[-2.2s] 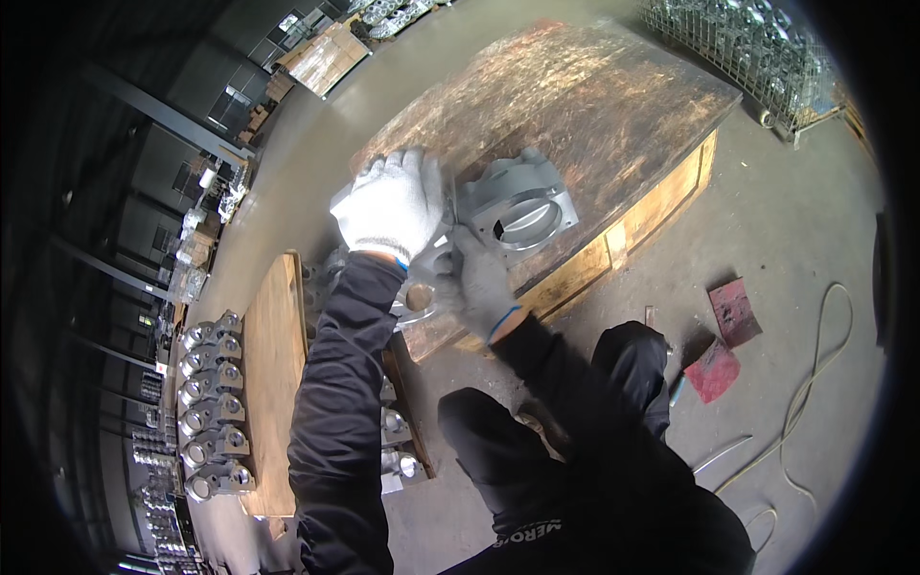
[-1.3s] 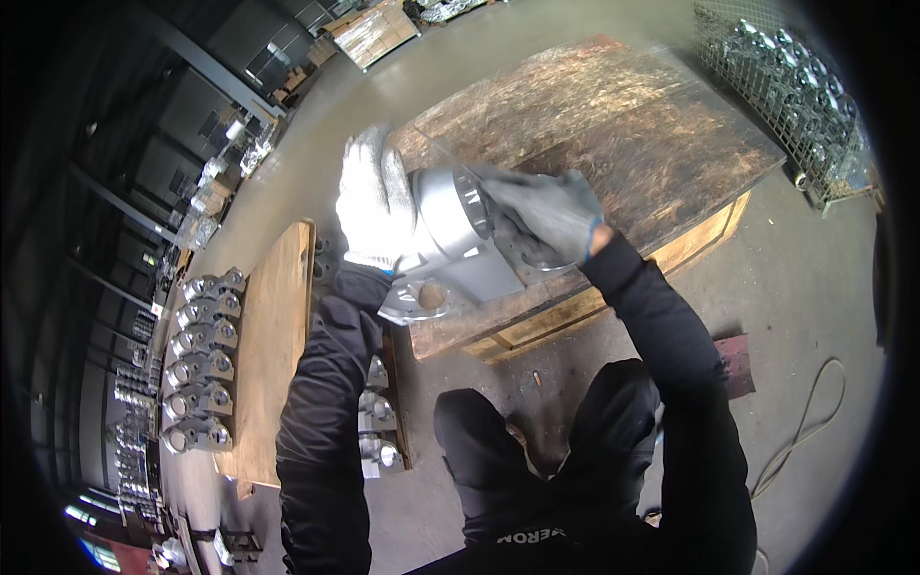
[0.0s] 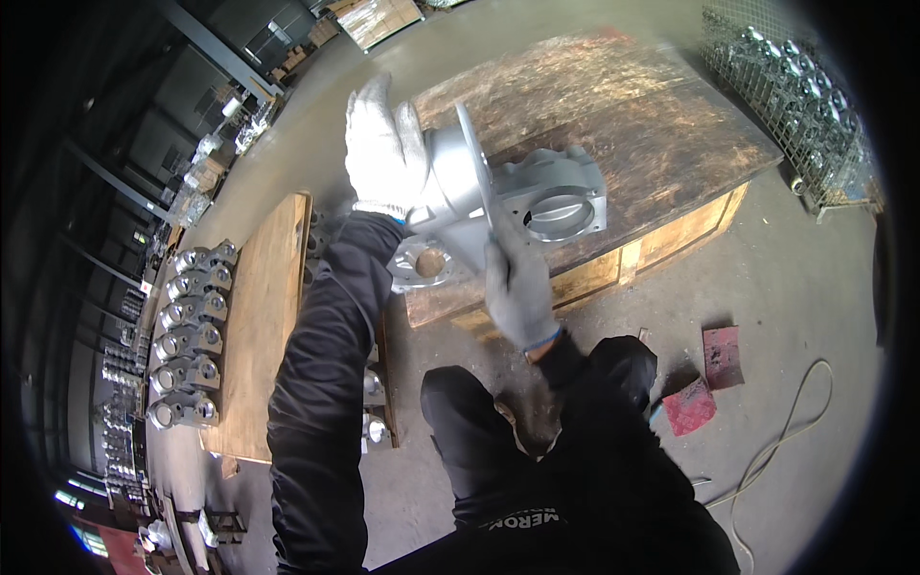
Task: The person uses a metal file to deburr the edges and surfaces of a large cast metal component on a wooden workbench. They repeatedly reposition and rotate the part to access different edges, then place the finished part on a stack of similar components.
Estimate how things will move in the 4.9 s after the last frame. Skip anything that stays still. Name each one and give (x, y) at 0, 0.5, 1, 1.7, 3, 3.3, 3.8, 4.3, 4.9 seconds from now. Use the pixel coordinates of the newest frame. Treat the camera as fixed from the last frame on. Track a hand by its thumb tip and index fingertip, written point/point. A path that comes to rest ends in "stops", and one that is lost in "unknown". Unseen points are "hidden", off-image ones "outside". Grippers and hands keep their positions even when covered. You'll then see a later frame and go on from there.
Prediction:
large silver metal casting: (451, 194) (449, 192) (460, 197) (466, 222) (457, 194) (458, 193) (463, 194) (467, 218) (488, 275)
metal hand file: (477, 165) (478, 142) (461, 136) (499, 141) (504, 204) (499, 188) (492, 165) (494, 152) (431, 254)
left hand: (401, 107)/(386, 78) (423, 112)/(418, 136) (419, 109)/(412, 104) (499, 169)/(473, 119) (398, 160)/(418, 162) (400, 162)/(408, 165) (416, 173)/(416, 173) (429, 240)/(414, 210) (480, 339)/(473, 321)
right hand: (491, 244)/(491, 200) (481, 238)/(490, 195) (496, 209)/(485, 159) (516, 157)/(492, 154) (496, 246)/(500, 221) (483, 244)/(499, 209) (499, 234)/(507, 192) (535, 229)/(526, 189) (512, 247)/(482, 220)

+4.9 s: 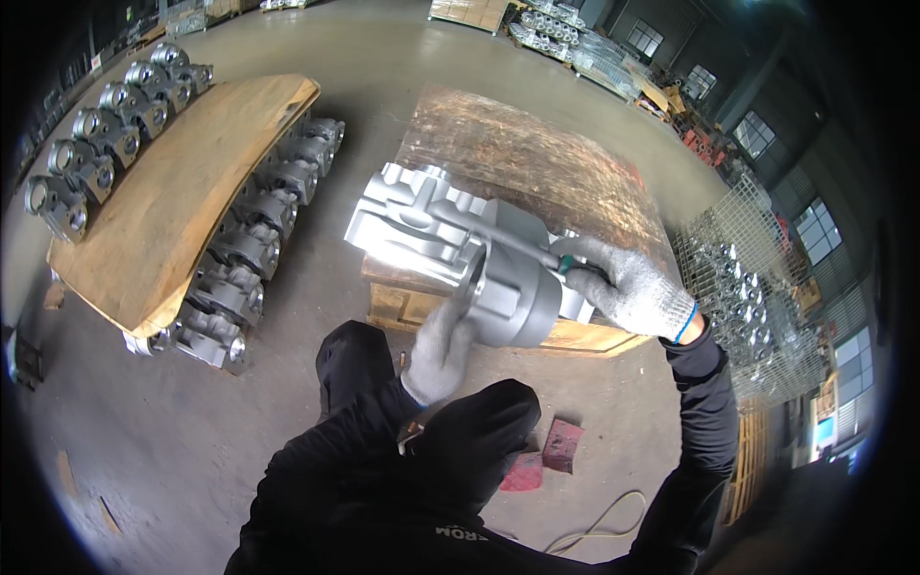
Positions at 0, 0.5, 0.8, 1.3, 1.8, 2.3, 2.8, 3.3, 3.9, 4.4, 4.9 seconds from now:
large silver metal casting: (506, 280) (496, 313) (494, 323) (493, 322) (491, 322) (495, 323) (495, 321) (494, 313) (495, 308) stops
metal hand file: (500, 237) (491, 325) (509, 333) (499, 332) (501, 324) (520, 318) (472, 333) (459, 335) (437, 341) (460, 345) (425, 346)
left hand: (463, 325)/(466, 307) (461, 395)/(460, 383) (457, 403)/(460, 394) (458, 401)/(458, 391) (460, 396)/(462, 385) (461, 397)/(468, 381) (460, 398)/(466, 387) (460, 387)/(462, 376) (460, 380)/(461, 366) (459, 374)/(459, 360) (460, 371)/(462, 353)
right hand: (575, 278)/(558, 245) (568, 326)/(538, 323) (591, 347)/(571, 334) (570, 358)/(547, 334) (585, 376)/(542, 332) (590, 345)/(566, 326) (551, 346)/(520, 333) (541, 356)/(501, 337) (532, 367)/(477, 349) (527, 373)/(491, 348) (516, 363)/(482, 342)

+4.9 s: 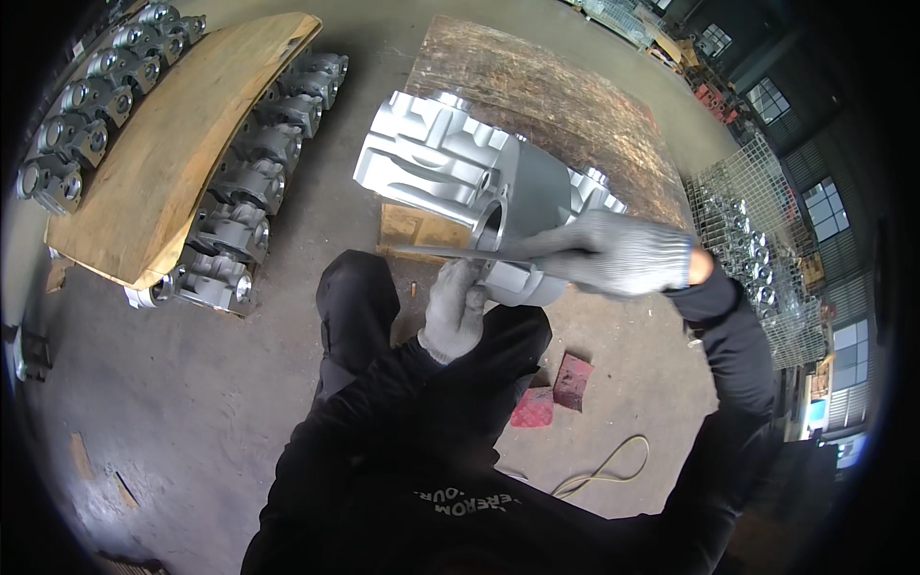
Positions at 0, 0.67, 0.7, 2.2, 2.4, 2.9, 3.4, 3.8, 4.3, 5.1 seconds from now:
large silver metal casting: (528, 218) (530, 209) (529, 209) (528, 216) (527, 219) (527, 210) (527, 211) (534, 199) (532, 184) (541, 145)
metal hand file: (453, 253) (500, 235) (497, 233) (516, 199) (497, 206) (469, 233) (493, 242) (469, 218) (520, 176) (539, 111)
left hand: (485, 286)/(486, 269) (482, 268)/(485, 257) (482, 267)/(486, 258) (489, 283)/(484, 277) (485, 285)/(483, 278) (490, 282)/(486, 277) (492, 275)/(495, 263) (501, 256)/(498, 229) (508, 211)/(512, 205) (527, 128)/(523, 123)
right hand: (552, 270)/(514, 250) (563, 252)/(525, 231) (561, 250)/(519, 229) (579, 221)/(544, 204) (577, 229)/(537, 215) (560, 257)/(514, 234) (567, 254)/(543, 240) (571, 231)/(536, 213) (602, 215)/(562, 183) (599, 152)/(578, 130)

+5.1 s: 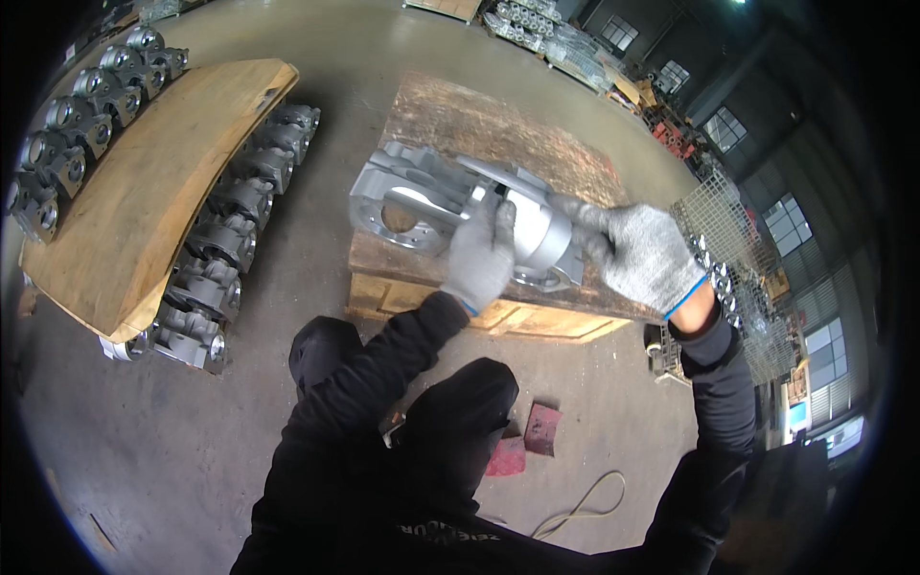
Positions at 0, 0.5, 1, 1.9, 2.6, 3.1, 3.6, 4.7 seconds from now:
large silver metal casting: (517, 218) (526, 186) (526, 189) (510, 193) stops
metal hand file: (517, 187) (500, 121) (506, 119) (510, 120) (538, 136) (520, 132) (509, 161) (523, 157)
left hand: (505, 203)/(499, 196) (515, 150)/(509, 159) (512, 148)/(509, 157) (505, 86)/(499, 78) (545, 100)/(514, 117) (542, 103)/(516, 114) (532, 142)/(535, 133) (411, 195)/(416, 161)
right hand: (573, 226)/(553, 204) (559, 160)/(539, 140) (552, 147)/(533, 132) (539, 132)/(529, 131) (568, 160)/(560, 155) (557, 160)/(534, 146) (544, 192)/(529, 174) (577, 191)/(564, 179)

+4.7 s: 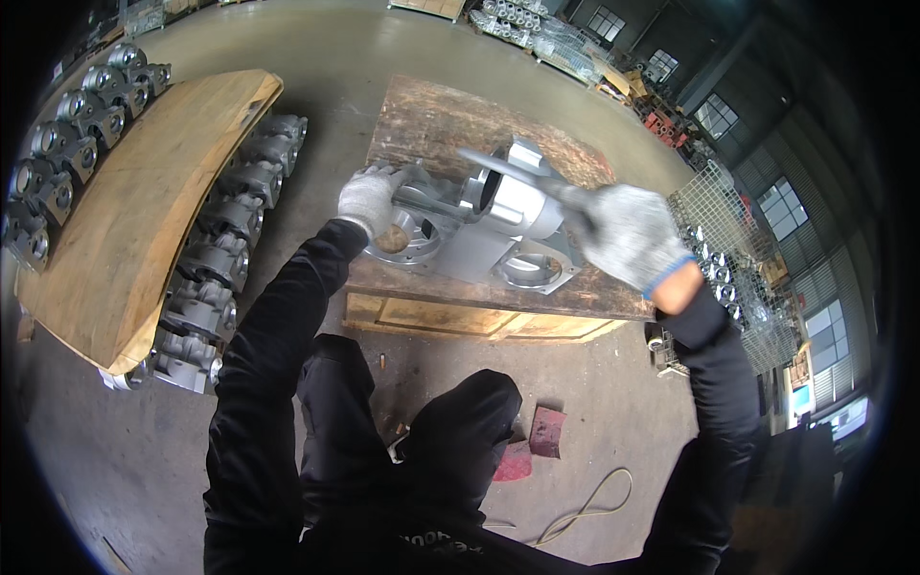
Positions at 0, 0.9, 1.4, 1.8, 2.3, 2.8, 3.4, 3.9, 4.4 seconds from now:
metal hand file: (517, 174) (499, 180) (502, 170) (504, 147) (504, 145) (516, 170) (516, 191) (533, 186) (509, 162)
left hand: (402, 211)/(405, 175) (399, 220)/(404, 186) (400, 214)/(407, 185) (404, 216)/(405, 186) (402, 215)/(405, 187) (401, 221)/(402, 187) (531, 162)/(526, 152) (460, 123)/(455, 116) (381, 212)/(395, 183)
right hand: (575, 209)/(560, 195) (557, 222)/(540, 196) (577, 218)/(545, 190) (564, 187)/(548, 166) (551, 187)/(545, 167) (558, 186)/(541, 171) (561, 237)/(542, 204) (589, 233)/(565, 200) (570, 184)/(551, 179)

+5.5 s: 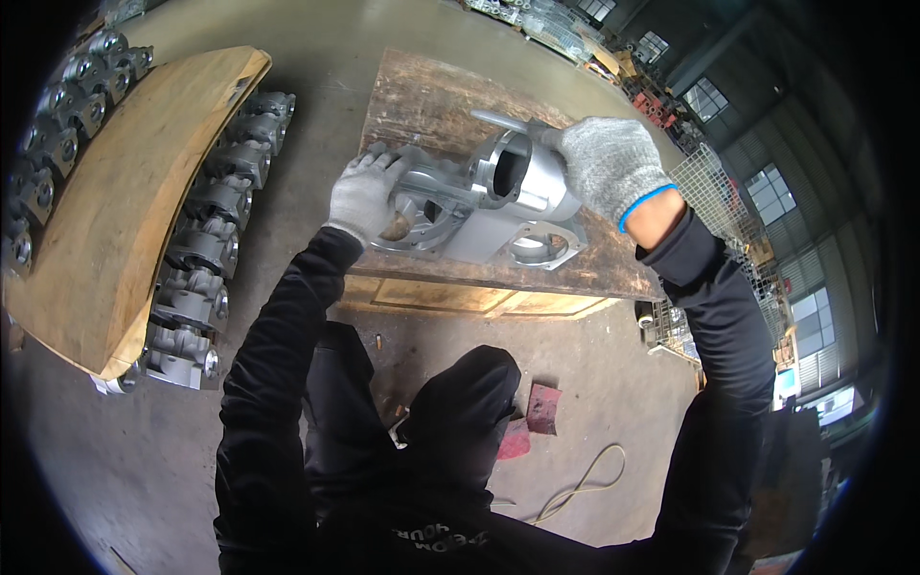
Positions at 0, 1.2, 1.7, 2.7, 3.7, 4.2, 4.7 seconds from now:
large silver metal casting: (510, 187) (510, 187) (510, 187) (510, 187) (518, 197) (524, 193) (529, 191)
metal hand file: (517, 125) (520, 170) (542, 203) (525, 228) (527, 230) (520, 221) (519, 229)
left hand: (393, 195)/(405, 159) (390, 217)/(409, 185) (395, 228)/(410, 194) (394, 226)/(410, 179) (542, 148)/(529, 138) (552, 147)/(538, 135) (555, 145)/(550, 136)
right hand: (573, 146)/(566, 145) (604, 231)/(578, 201) (602, 250)/(573, 213) (582, 285)/(567, 253) (574, 284)/(554, 248) (560, 287)/(541, 246) (557, 280)/(541, 249)

